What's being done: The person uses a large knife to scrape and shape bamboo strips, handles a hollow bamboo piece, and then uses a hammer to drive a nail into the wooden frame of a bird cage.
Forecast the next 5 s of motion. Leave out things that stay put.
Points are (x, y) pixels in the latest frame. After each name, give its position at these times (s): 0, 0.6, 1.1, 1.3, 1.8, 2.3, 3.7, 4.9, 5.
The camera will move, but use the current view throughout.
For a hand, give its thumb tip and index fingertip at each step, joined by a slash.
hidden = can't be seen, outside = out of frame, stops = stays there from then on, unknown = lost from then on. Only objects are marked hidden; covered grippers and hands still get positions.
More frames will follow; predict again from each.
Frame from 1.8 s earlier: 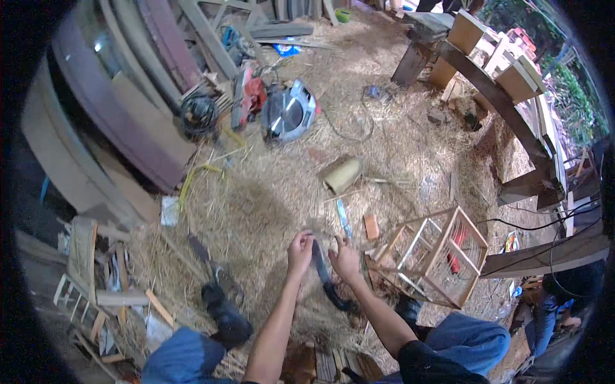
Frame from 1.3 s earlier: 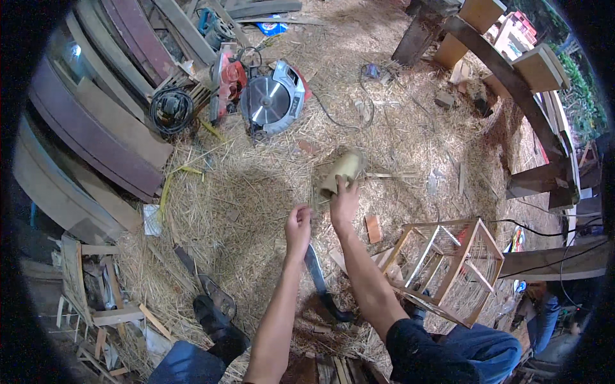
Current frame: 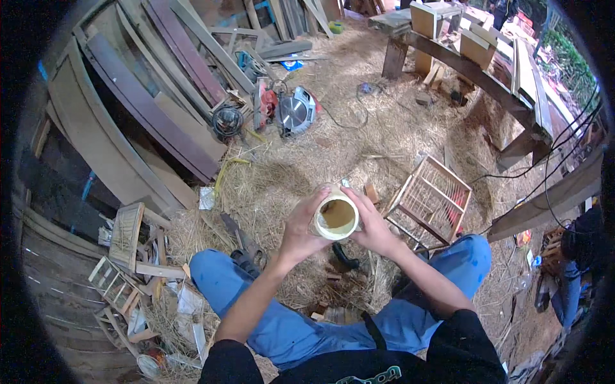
hollow bamboo tube: (335, 214) (335, 215) (339, 216) (341, 217) (336, 214) (331, 202) (335, 196) (311, 214) (311, 209)
left hand: (339, 235)/(326, 191) (347, 245)/(325, 192) (347, 244)/(325, 193) (346, 243)/(327, 195) (346, 241)/(322, 190) (329, 212)/(305, 176) (331, 211)/(330, 206) (311, 207)/(326, 214) (305, 204)/(322, 211)
right hand: (346, 231)/(345, 190) (339, 235)/(343, 191) (336, 234)/(339, 189) (337, 233)/(341, 189) (334, 233)/(338, 189) (334, 226)/(340, 194) (340, 211)/(339, 202) (330, 228)/(334, 205) (323, 224)/(330, 202)

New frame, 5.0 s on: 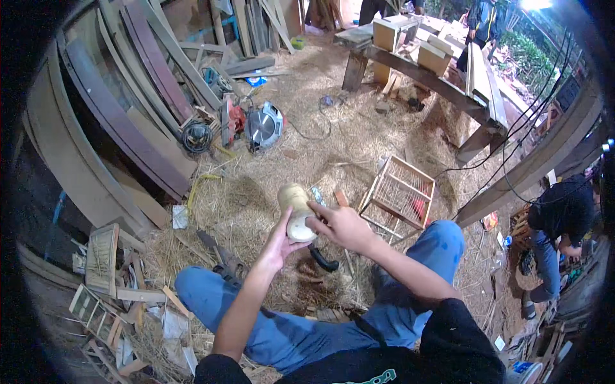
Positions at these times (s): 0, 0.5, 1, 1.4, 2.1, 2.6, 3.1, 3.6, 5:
hollow bamboo tube: (297, 211) (278, 190) (282, 203) (298, 203) (295, 203) (286, 209) (281, 207) (287, 187) (254, 248)
left hand: (287, 209)/(300, 216) (281, 210)/(264, 193) (279, 218)/(264, 200) (291, 220)/(281, 197) (290, 226)/(271, 191) (275, 222)/(263, 187) (265, 233)/(247, 200) (284, 223)/(258, 190) (213, 286)/(208, 281)
right hand: (308, 225)/(310, 205) (297, 202)/(299, 186) (302, 201)/(301, 193) (308, 195)/(311, 193) (306, 226)/(301, 179) (297, 228)/(293, 185) (278, 237)/(280, 186) (287, 196)/(294, 177) (258, 258)/(252, 241)

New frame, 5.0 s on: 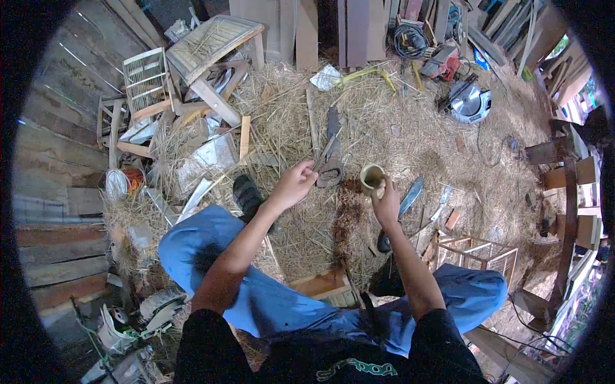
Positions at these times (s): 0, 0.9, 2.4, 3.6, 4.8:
hollow bamboo tube: (373, 180) (383, 146) stops
thin bamboo strip: (327, 151) (328, 154) (491, 204) (522, 251) (495, 276)
left hand: (315, 175)/(311, 163) (324, 183)/(320, 180) (462, 227)/(448, 239) (482, 283)/(498, 263) (460, 295)/(477, 278)
right hand: (371, 192)/(383, 175) (349, 199)/(352, 187) (494, 217)/(485, 205) (510, 257)/(526, 246) (486, 280)/(496, 275)

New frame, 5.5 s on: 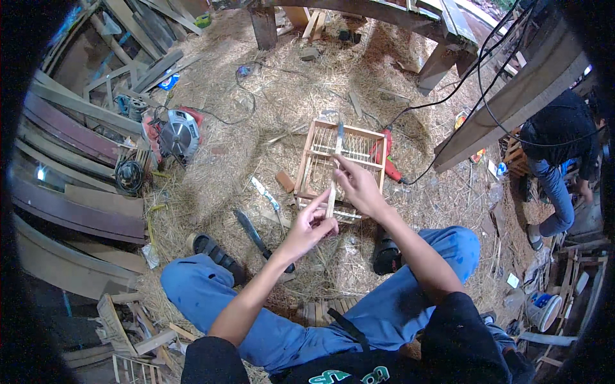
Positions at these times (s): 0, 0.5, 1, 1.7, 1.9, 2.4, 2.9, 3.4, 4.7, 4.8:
large black-handled knife: (256, 238) (256, 238) (256, 238) (256, 238) (256, 238) (256, 238) (256, 238) (258, 235) (247, 213) (255, 209)
thin bamboo strip: (335, 168) (305, 209) (279, 225) (303, 216) (306, 222) (248, 251) (211, 271) (225, 277) (227, 261) (229, 256)
left hand: (336, 222)/(329, 190) (306, 230)/(298, 216) (277, 245)/(264, 233) (302, 205)/(299, 195) (303, 207)/(300, 200) (220, 238)/(217, 231) (202, 259)/(197, 255) (218, 270)/(215, 266) (215, 250)/(212, 238) (214, 248)/(211, 236)
right hand: (337, 174)/(338, 156) (313, 196)/(304, 185) (286, 234)/(287, 221) (302, 218)/(309, 211) (307, 217)/(310, 209) (270, 233)/(269, 221) (258, 248)/(255, 238) (267, 262)/(263, 238) (268, 236)/(280, 238) (268, 228)/(280, 235)

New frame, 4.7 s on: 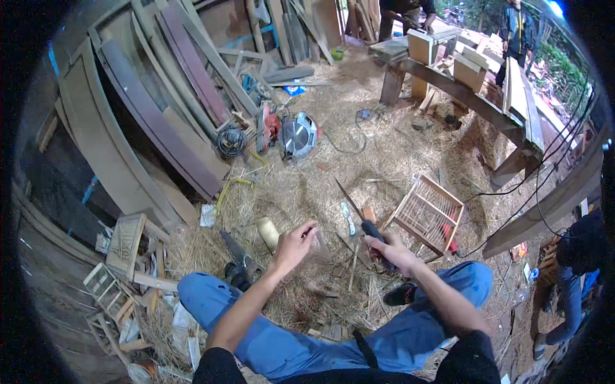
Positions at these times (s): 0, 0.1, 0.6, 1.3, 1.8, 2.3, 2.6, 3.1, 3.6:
large black-handled knife: (359, 213) (369, 212) (364, 199) (377, 224) (373, 225) (389, 218) (402, 213) (438, 226) (426, 235)
wooden bird cage frame: (424, 219) (424, 219) (424, 219) (424, 219) (424, 219) (424, 219) (433, 217) (444, 224) (469, 232)
thin bamboo strip: (321, 243) (330, 237) (339, 228) (356, 233) (355, 234) (372, 229) (379, 230) (394, 235) (399, 235)
left hand: (318, 229)/(317, 220) (323, 225)/(323, 216) (331, 212)/(331, 209) (352, 226)/(352, 223) (352, 221)/(353, 220) (366, 222)/(366, 220) (372, 224)/(372, 223) (389, 228)/(389, 226) (393, 230)/(394, 227)
right hand: (369, 236)/(372, 245) (375, 229)/(374, 242) (366, 230)/(365, 232) (376, 247)/(380, 253) (372, 249)/(378, 254) (387, 244)/(390, 246) (400, 237)/(405, 238) (427, 250)/(431, 250) (421, 260)/(427, 260)

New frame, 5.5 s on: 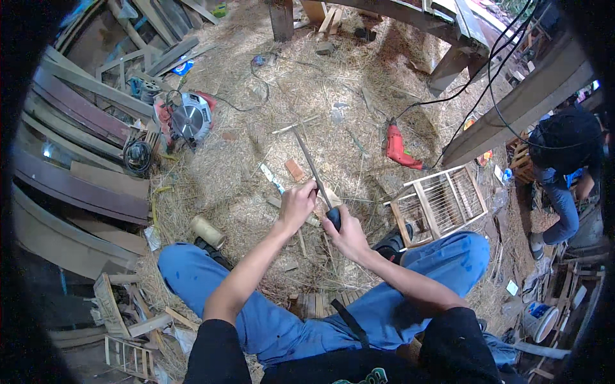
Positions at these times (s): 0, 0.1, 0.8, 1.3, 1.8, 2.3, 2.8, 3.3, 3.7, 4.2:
large black-handled knife: (319, 182) (319, 182) (320, 183) (323, 179) (315, 181) (311, 173) (311, 173) (308, 173) (298, 175) (306, 183)
thin bamboo strip: (319, 200) (319, 200) (320, 200) (312, 198) (294, 218) (293, 216) (294, 214) (313, 189) (289, 193) (291, 199)
small blue-white metal blade: (272, 179) (272, 179) (272, 179) (272, 179) (272, 179) (272, 179) (278, 186) stops
left hand: (313, 191)/(315, 188) (312, 191)/(315, 189) (314, 189)/(315, 186) (308, 194)/(306, 189) (282, 206)/(281, 204) (286, 192)/(280, 193) (293, 205)/(285, 208) (310, 182)/(307, 176) (268, 186)/(270, 184) (282, 209)/(283, 208)
right hand: (324, 220)/(335, 215) (323, 220)/(335, 215) (325, 213)/(336, 216) (330, 208)/(341, 211) (326, 211)/(339, 211) (325, 208)/(337, 211) (326, 207)/(337, 211) (319, 204)/(331, 206) (313, 209)/(323, 205) (316, 214)/(320, 195)

